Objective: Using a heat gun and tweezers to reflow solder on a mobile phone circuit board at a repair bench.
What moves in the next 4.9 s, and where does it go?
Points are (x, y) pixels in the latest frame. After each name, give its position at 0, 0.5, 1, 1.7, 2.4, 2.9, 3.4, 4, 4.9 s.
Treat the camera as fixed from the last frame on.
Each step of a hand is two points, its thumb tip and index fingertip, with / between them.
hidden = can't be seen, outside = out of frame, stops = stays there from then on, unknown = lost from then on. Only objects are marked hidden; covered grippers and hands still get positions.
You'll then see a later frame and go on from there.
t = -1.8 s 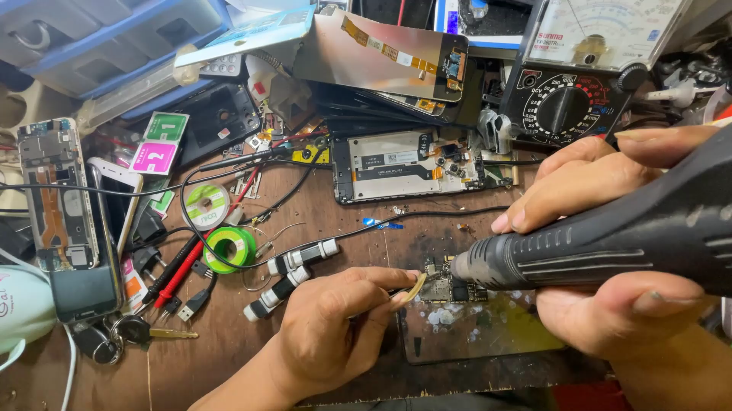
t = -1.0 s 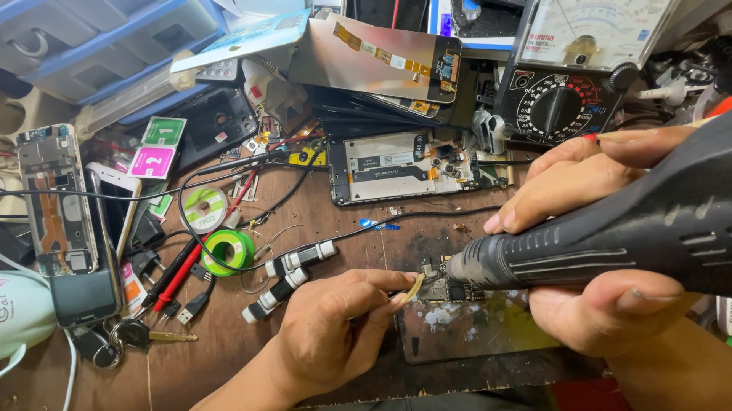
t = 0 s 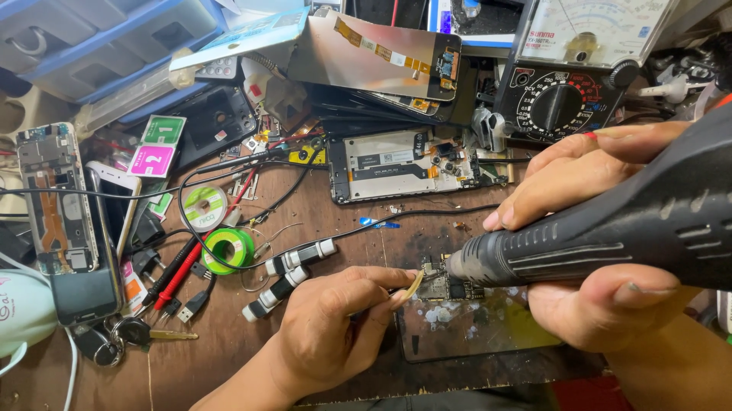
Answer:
right hand: (643, 291)/(583, 176) (645, 291)/(608, 152) (645, 294)/(602, 151) (636, 289)/(580, 173) (638, 290)/(617, 154) (641, 293)/(605, 152) (640, 293)/(586, 155) (642, 293)/(551, 184) (643, 290)/(613, 162)

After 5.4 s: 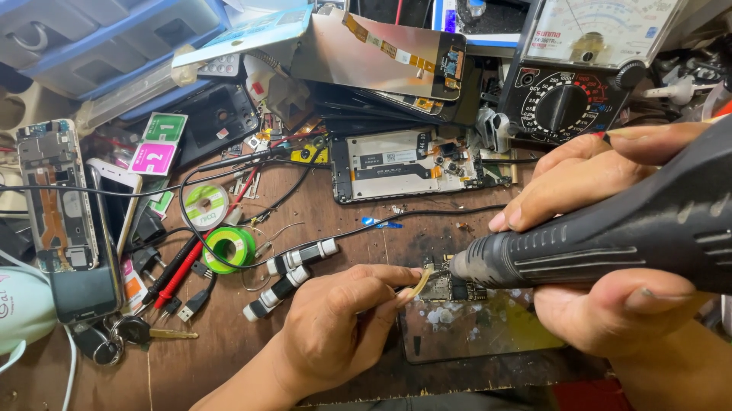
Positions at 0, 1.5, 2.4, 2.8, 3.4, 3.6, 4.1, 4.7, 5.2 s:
right hand: (650, 297)/(564, 197) (647, 291)/(618, 163) (652, 295)/(626, 188) (655, 295)/(624, 171) (649, 295)/(626, 156) (654, 296)/(606, 156) (659, 296)/(621, 160) (656, 296)/(615, 150) (667, 301)/(618, 146)

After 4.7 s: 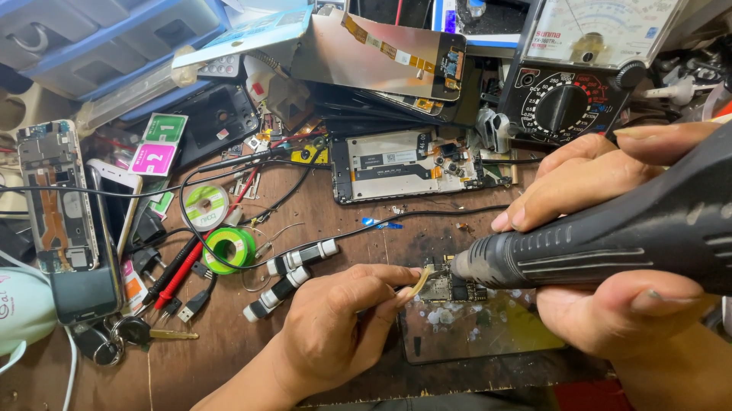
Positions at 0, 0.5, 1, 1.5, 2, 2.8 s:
right hand: (656, 297)/(616, 151) (667, 302)/(618, 146) (654, 294)/(627, 148) (651, 290)/(629, 153) (655, 288)/(628, 150) (649, 296)/(633, 222)

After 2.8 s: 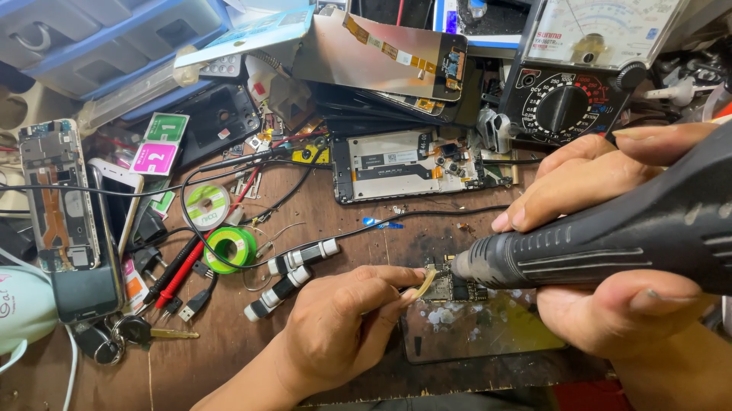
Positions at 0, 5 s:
black hot air gun: (612, 236) (655, 241)
metal tweezers with tan tape: (413, 289) (390, 261)
left hand: (403, 300)/(390, 294) (393, 271)/(370, 270)
right hand: (649, 295)/(633, 222) (661, 291)/(716, 224)

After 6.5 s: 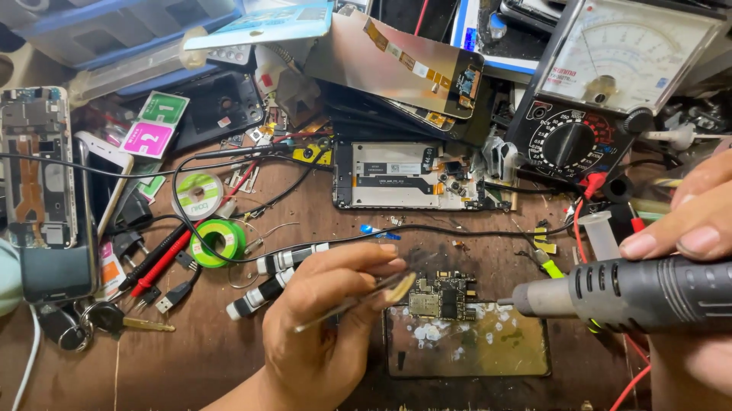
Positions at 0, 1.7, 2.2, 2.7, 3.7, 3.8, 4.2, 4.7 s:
black hot air gun: (646, 295) hidden hidden (645, 300) (651, 279) (642, 277) (627, 276) (615, 268)
metal tweezers with tan tape: (360, 300) (399, 302) (400, 302) (397, 305) (408, 299) (406, 298) (404, 291) (408, 291)
left hand: (381, 296)/(366, 283) (414, 298)/(393, 308) (416, 298)/(396, 309) (412, 299)/(394, 308) (412, 293)/(412, 290) (406, 291)/(408, 291) (414, 288)/(406, 286) (415, 288)/(414, 288)

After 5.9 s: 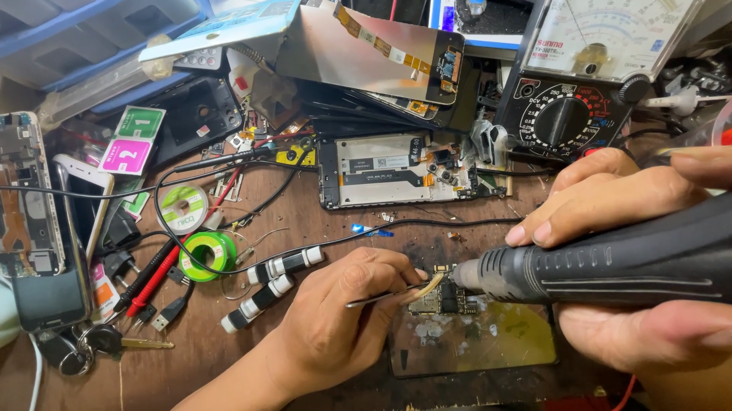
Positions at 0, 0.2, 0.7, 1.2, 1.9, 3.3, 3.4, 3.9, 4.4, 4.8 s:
right hand: (722, 341)/(636, 173) (715, 340)/(651, 159) (719, 338)/(657, 161) (726, 346)/(674, 166) outside/(678, 171) outside/(669, 169) outside/(669, 171) (727, 358)/(669, 167) (724, 354)/(668, 164) (727, 354)/(665, 171)

